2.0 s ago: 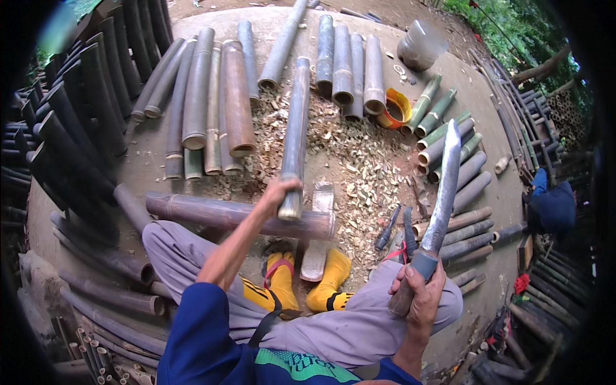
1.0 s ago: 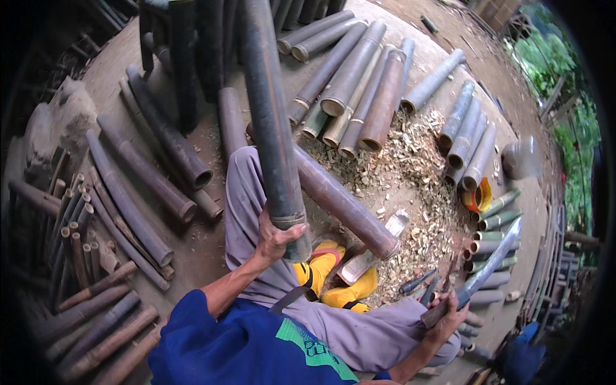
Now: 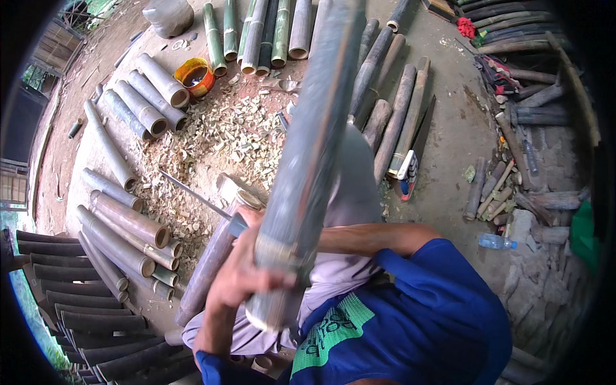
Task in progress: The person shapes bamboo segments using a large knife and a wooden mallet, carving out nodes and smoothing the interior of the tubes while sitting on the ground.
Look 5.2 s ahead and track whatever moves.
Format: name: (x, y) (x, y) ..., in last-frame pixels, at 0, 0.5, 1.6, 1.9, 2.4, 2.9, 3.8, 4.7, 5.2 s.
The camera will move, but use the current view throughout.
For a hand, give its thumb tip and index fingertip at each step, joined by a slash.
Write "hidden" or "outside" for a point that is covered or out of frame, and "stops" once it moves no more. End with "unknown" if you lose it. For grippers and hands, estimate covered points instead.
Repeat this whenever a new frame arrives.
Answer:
blue-gray bamboo tube: (313, 154) (381, 124) (372, 95) stops
large knife: (217, 210) hidden hidden (205, 196) (223, 161) (217, 148) (250, 181) (258, 206) (254, 197)
dark purple bamboo tube: (207, 269) (207, 269) (207, 269) (207, 269) (217, 264) (219, 265) stops
left hand: (292, 279)/(291, 224) (393, 149)/(376, 150) (273, 135)/(263, 91) (187, 262)/(177, 246) (255, 229)/(227, 209) (252, 227)/(228, 209) (261, 236)/(240, 219) stops
right hand: (239, 254)/(231, 227) (224, 307)/(206, 294) (217, 258)/(220, 237) (220, 231)/(225, 213) (240, 206)/(240, 189) (229, 191)/(233, 175) (283, 197)/(276, 182) (271, 213)/(266, 199) (283, 211)/(279, 196)

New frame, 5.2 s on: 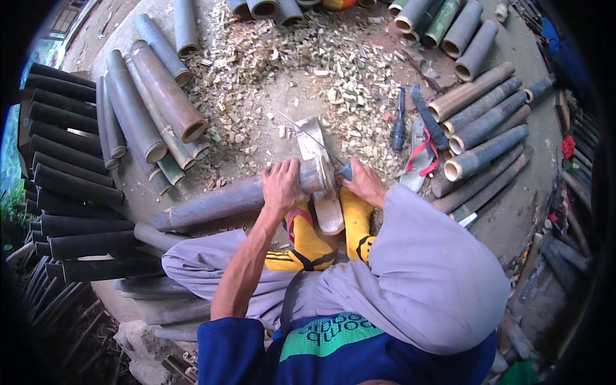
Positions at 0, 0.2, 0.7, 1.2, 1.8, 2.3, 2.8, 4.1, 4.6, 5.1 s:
large knife: (324, 151) (316, 135) (323, 138) (319, 154) (316, 139) (330, 124) (320, 149) (333, 160) (320, 151) (317, 140)
left hand: (302, 196)/(294, 165) (301, 196)/(293, 162) (305, 195)/(295, 163) (305, 189)/(295, 162) (297, 183)/(292, 166) (305, 187)/(294, 165) (298, 184)/(294, 167) (296, 188)/(291, 166) stops

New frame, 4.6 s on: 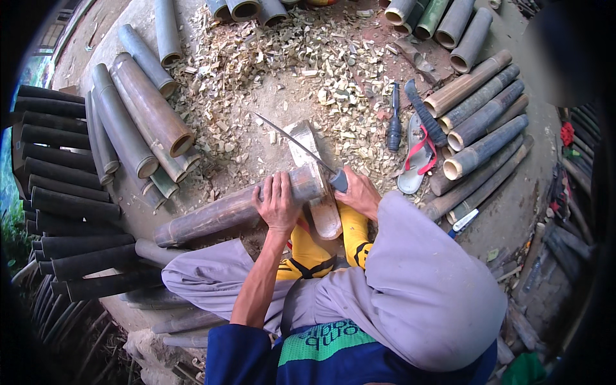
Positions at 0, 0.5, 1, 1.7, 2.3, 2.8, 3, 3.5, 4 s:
large knife: (313, 156) (308, 145) (321, 129) (320, 155) (358, 74) (368, 72) stops
dark purple bamboo tube: (240, 206) (239, 207) (241, 206) (239, 211) (240, 209) (230, 215) (228, 213) (233, 205) (180, 114)
left hand: (289, 192)/(283, 173) (288, 191)/(279, 171) (289, 193)/(283, 175) (286, 200)/(277, 174) (290, 197)/(277, 175) (290, 196)/(277, 173) (302, 201)/(285, 168) (251, 217)/(237, 184) (223, 184)/(177, 146)
right hand: (335, 191)/(342, 173) (332, 186)/(340, 170) (331, 189)/(342, 171) (341, 194)/(348, 179) (358, 112)/(376, 91) (360, 158)/(370, 135) (379, 202)/(385, 181) (405, 206)/(411, 189) (388, 206)/(392, 192)

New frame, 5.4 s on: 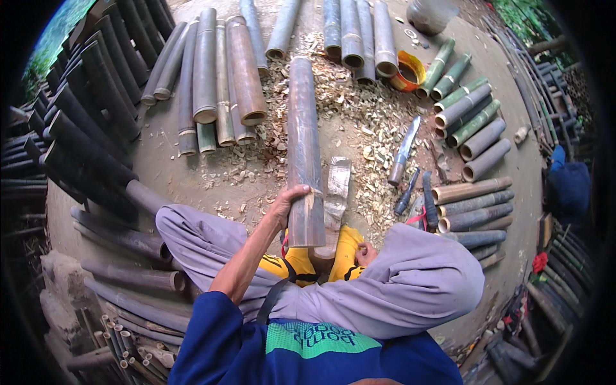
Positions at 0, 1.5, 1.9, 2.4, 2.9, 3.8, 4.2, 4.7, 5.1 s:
dark purple bamboo tube: (304, 149) (157, 122) (157, 128) (160, 136) (161, 129) stops
pale notched wooden block: (334, 207) (334, 207) (334, 207) (334, 207) (334, 207) (337, 173) (458, 212) (456, 202) (456, 202)
left hand: (306, 187)/(312, 187) (178, 159)/(170, 152) (156, 199)/(153, 195) (183, 177)/(160, 177) (216, 229)/(201, 218) (261, 203)/(254, 194) (265, 202)/(262, 192) (271, 203)/(270, 195) (274, 203)/(272, 197)
right hand: (357, 252)/(359, 245) (361, 254)/(364, 246) (362, 255)/(365, 248) (373, 259)/(373, 253) (359, 220)/(367, 210) (330, 197)/(349, 178) (445, 220)/(467, 221) (442, 180)/(453, 169) (439, 168)/(442, 174)

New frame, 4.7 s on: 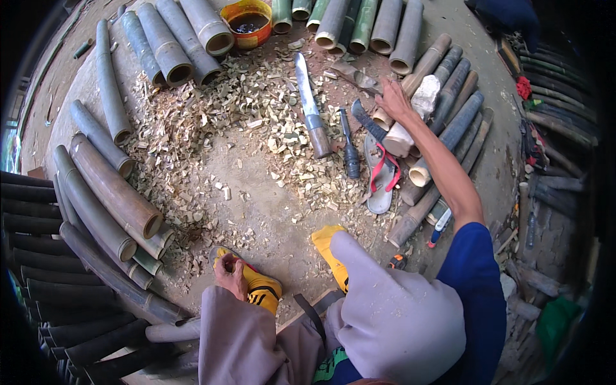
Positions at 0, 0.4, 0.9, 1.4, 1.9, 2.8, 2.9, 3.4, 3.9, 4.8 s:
small dark notched wooden block: (356, 77) (359, 74) (271, 223) (238, 171) (237, 168) (232, 172) stops
right hand: (378, 97)/(381, 76) (365, 91)/(373, 91) (301, 218)/(286, 207) (269, 159)/(247, 151) (273, 168)/(255, 148) (342, 221)/(339, 212) (346, 220)/(342, 210) (325, 238)/(322, 234) (325, 230)/(325, 227) (325, 224)/(327, 221)

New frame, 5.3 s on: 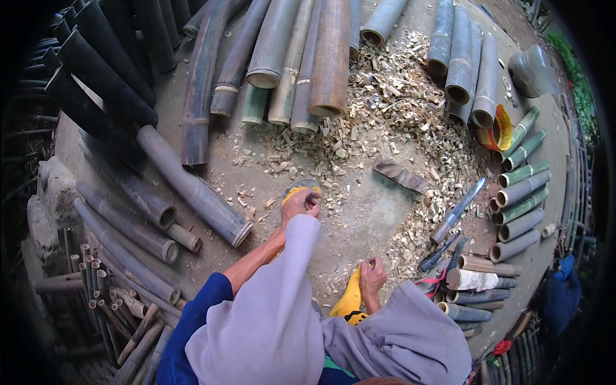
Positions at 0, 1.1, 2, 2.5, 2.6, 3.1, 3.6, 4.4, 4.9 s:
large knife: (457, 212) (457, 212) (457, 212) (457, 212) (457, 212) (459, 211) (424, 201) (390, 222) (396, 216)
reddish-brown bamboo tube: (331, 50) (346, 87) (375, 217) (379, 233) (381, 234) (378, 233) (379, 233) stops
left hand: (316, 207)/(317, 196) (351, 142)/(347, 131) (378, 232)/(369, 198) (365, 224)/(360, 207) (365, 220)/(360, 203) (387, 235)/(376, 206) (389, 238)/(369, 208) (391, 241)/(377, 216) (387, 239)/(370, 211)
right hand: (367, 262)/(369, 263) (372, 249)/(373, 248) (351, 248)/(381, 222) (360, 247)/(381, 228) (363, 246)/(384, 229) (437, 221)/(462, 214) (427, 238)/(440, 228) (418, 233)/(425, 230) (420, 227)/(433, 222)

